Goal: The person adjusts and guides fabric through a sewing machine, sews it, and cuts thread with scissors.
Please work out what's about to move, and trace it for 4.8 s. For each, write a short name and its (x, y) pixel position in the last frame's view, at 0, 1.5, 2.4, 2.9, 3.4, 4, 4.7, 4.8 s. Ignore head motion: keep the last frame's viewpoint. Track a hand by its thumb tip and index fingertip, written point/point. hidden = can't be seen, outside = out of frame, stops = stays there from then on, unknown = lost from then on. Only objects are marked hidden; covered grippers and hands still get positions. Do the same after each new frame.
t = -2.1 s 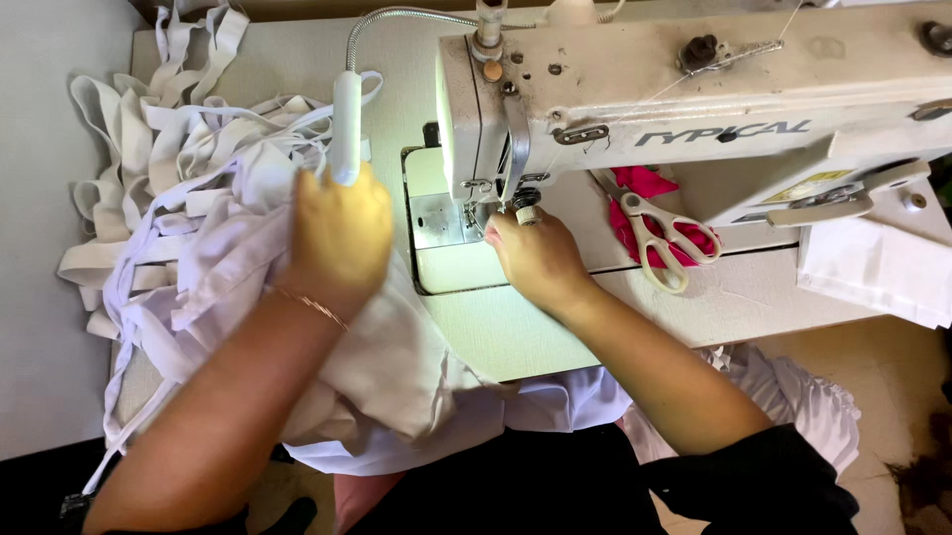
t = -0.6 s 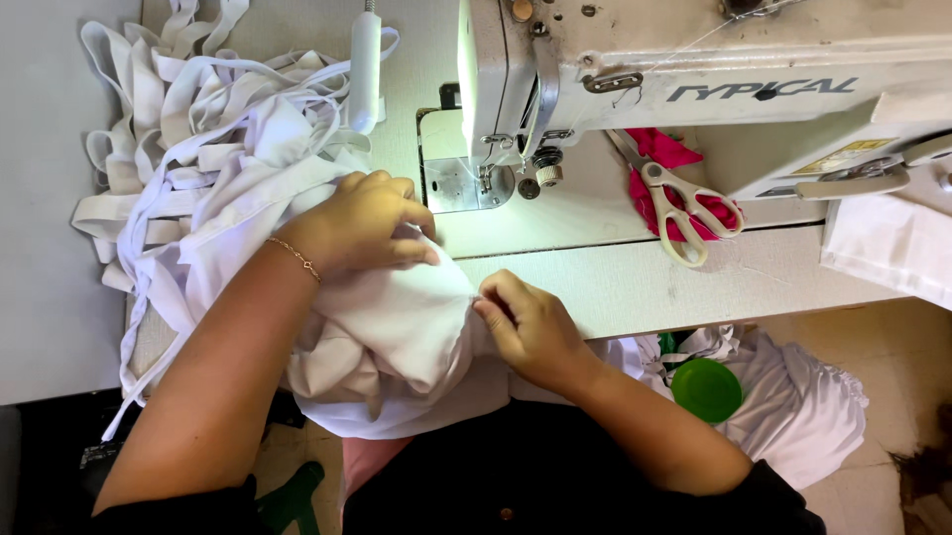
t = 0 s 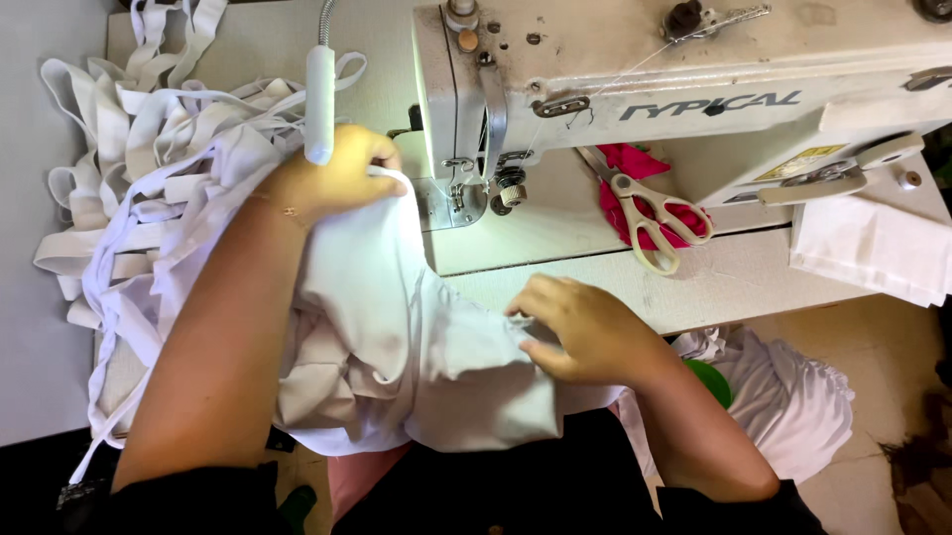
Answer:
white fabric garment: (350, 305) (363, 239) (315, 205) (317, 207) (326, 264) (330, 264) (291, 204) (291, 197)
left hand: (399, 187)/(392, 185) (457, 218)/(446, 164) (464, 234)/(444, 167) (465, 234)/(448, 165) (445, 224)/(427, 166) (233, 178)/(208, 168) (466, 225)/(438, 181) (465, 228)/(444, 178)
right hand: (527, 346)/(518, 322) (461, 310)/(455, 248) (459, 322)/(459, 262) (458, 322)/(460, 260) (473, 339)/(476, 289) (502, 332)/(496, 315) (460, 309)/(460, 249) (455, 314)/(459, 251)

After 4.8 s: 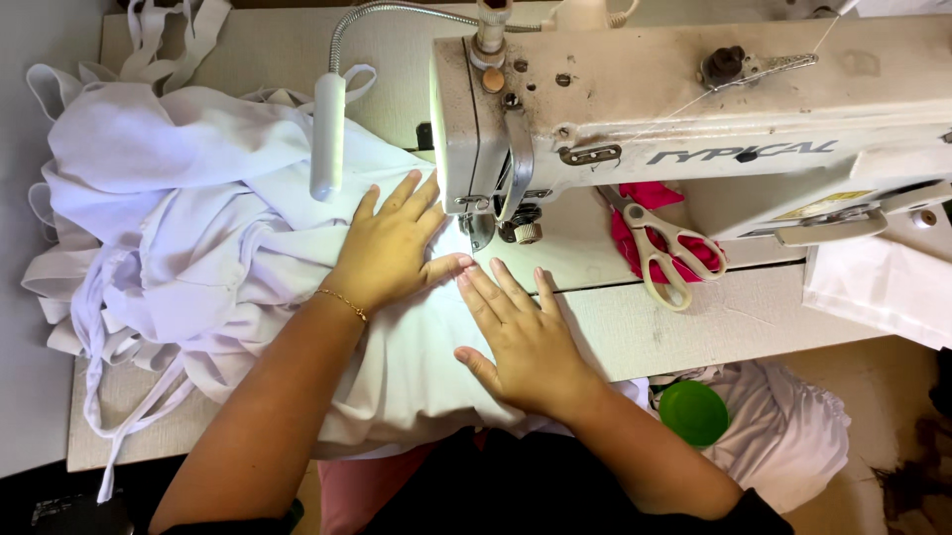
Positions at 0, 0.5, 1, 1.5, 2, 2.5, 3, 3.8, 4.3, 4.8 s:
sewing machine reverse lever: (830, 230) (830, 230) (830, 230) (830, 230) (830, 230) (831, 230) (795, 243) (796, 242) (820, 236) (833, 234)
left hand: (469, 259)/(448, 204) (467, 246)/(454, 197) (476, 257)/(459, 195) (468, 255)/(452, 189) (477, 256)/(449, 202) (472, 255)/(442, 201) (471, 256)/(448, 181) (471, 258)/(446, 194) (473, 264)/(447, 198) (468, 258)/(454, 191)
right hand: (456, 351)/(462, 283) (445, 358)/(460, 282) (448, 360)/(464, 285) (442, 378)/(459, 295) (443, 373)/(461, 293) (751, 256)/(824, 223) (748, 273)/(759, 241) (744, 275)/(759, 245) (749, 280)/(787, 237) (463, 397)/(462, 328)

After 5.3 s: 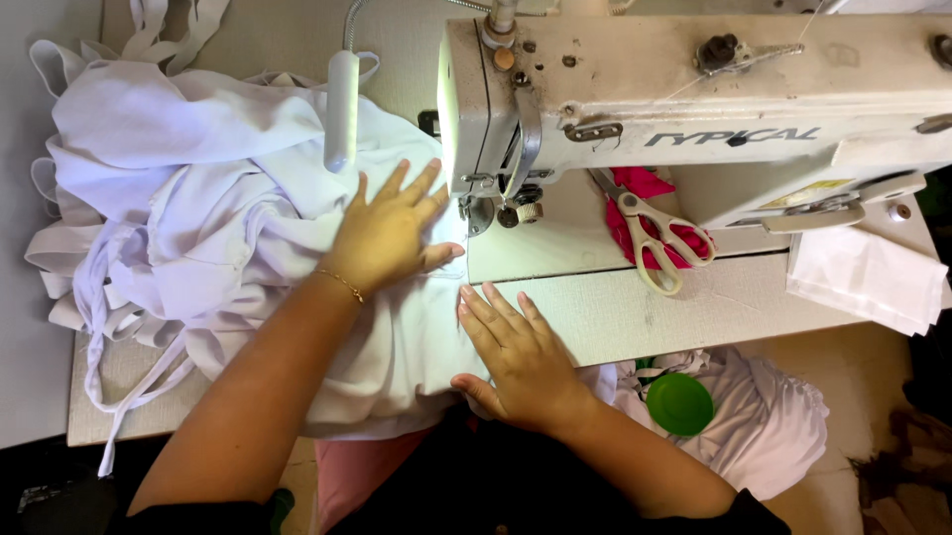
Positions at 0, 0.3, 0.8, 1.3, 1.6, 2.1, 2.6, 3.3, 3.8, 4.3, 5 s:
left hand: (455, 251)/(447, 190) (450, 287)/(457, 235) (359, 328)/(376, 232) (470, 365)/(459, 374) (447, 252)/(449, 235) (466, 265)/(449, 203) (396, 364)/(395, 355) (468, 269)/(448, 202) (474, 261)/(449, 200) (466, 244)/(445, 177) (462, 230)/(446, 182)
right hand: (449, 384)/(460, 308) (473, 353)/(489, 308) (440, 384)/(434, 364) (491, 323)/(461, 313) (494, 338)/(481, 329) (495, 326)/(491, 330) (481, 350)/(470, 346) (487, 371)/(469, 362) (503, 354)/(480, 349) (481, 345)/(473, 332) (486, 335)/(471, 318)

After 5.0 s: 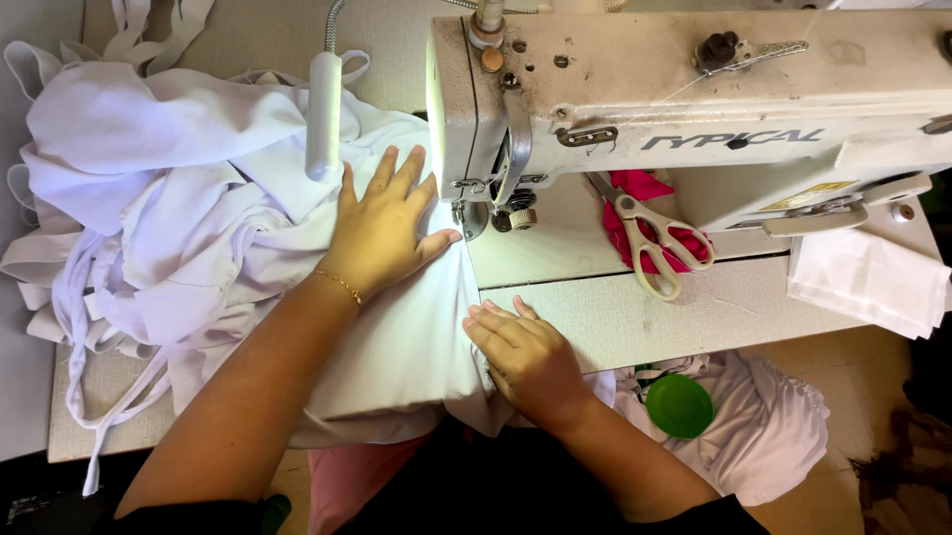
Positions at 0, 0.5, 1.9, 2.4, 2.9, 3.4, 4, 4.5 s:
white fabric garment: (283, 245) (279, 253) (283, 246) (288, 247) (281, 224) (286, 229) stops
left hand: (455, 232)/(437, 182) (450, 258)/(436, 196) (471, 249)/(441, 176) (463, 239)/(431, 172) (401, 236)/(430, 185) (462, 265)/(441, 199) (462, 256)/(441, 188) (455, 243)/(432, 165)
right hand: (481, 340)/(464, 323) (501, 342)/(473, 322) (504, 325)/(483, 310) (486, 325)/(462, 306) (484, 334)/(460, 314) (488, 337)/(464, 315) (483, 322)/(462, 303) (480, 314)/(456, 297)

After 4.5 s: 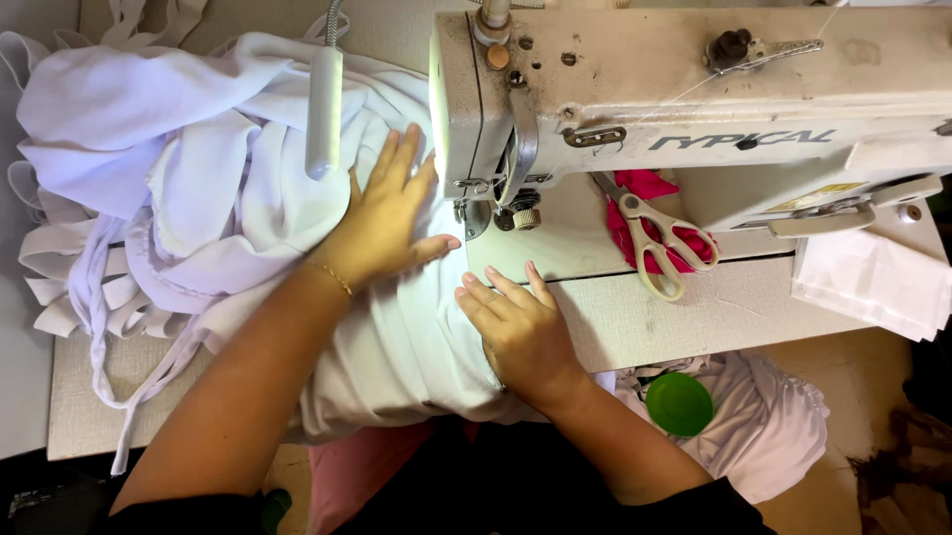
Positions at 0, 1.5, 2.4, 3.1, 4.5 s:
left hand: (457, 241)/(435, 161) (450, 252)/(437, 160) (455, 243)/(434, 162) (457, 235)/(434, 188) (457, 251)/(423, 157)
right hand: (482, 312)/(458, 295) (478, 301)/(460, 285) (485, 293)/(468, 278) (491, 307)/(472, 290) (735, 268)/(771, 236)

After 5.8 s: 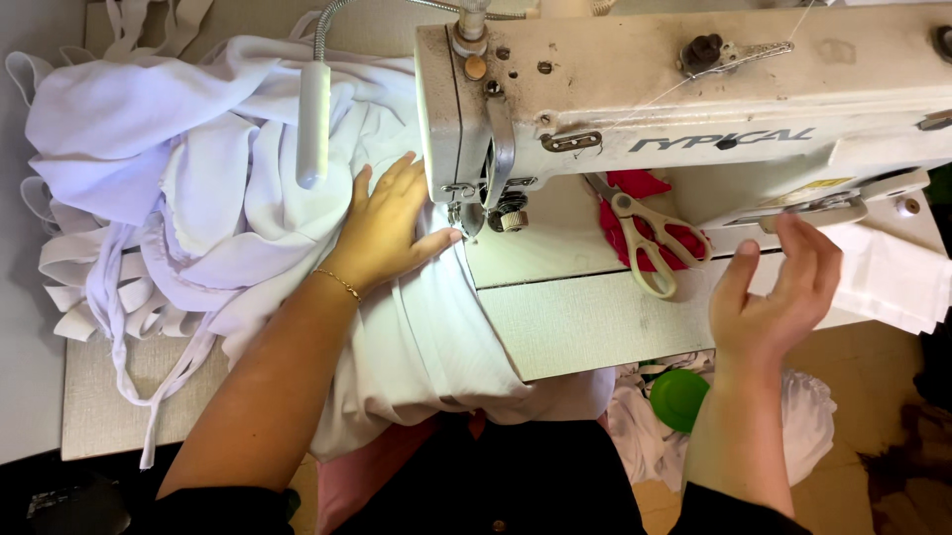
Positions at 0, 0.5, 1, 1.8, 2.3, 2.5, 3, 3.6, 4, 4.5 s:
white fabric garment: (290, 238) (293, 247) (306, 232) (295, 230) (285, 242) (278, 238) (269, 235) (247, 252) (242, 246) (239, 243)
cream-handled scissors: (643, 226) (643, 226) (643, 226) (643, 226) (643, 226) (643, 226) (638, 221) (545, 364) (486, 341) (490, 347)
left hand: (459, 240)/(445, 176) (452, 236)/(429, 208) (453, 237)/(423, 211) (445, 234)/(428, 210) (422, 245)/(419, 241) (415, 258)/(414, 251) (341, 285)/(324, 286) (347, 300)/(335, 297) (333, 293)/(340, 294) (339, 291)/(341, 284)
right hand: (759, 240)/(779, 222) (664, 235)/(670, 229) outside outside unknown

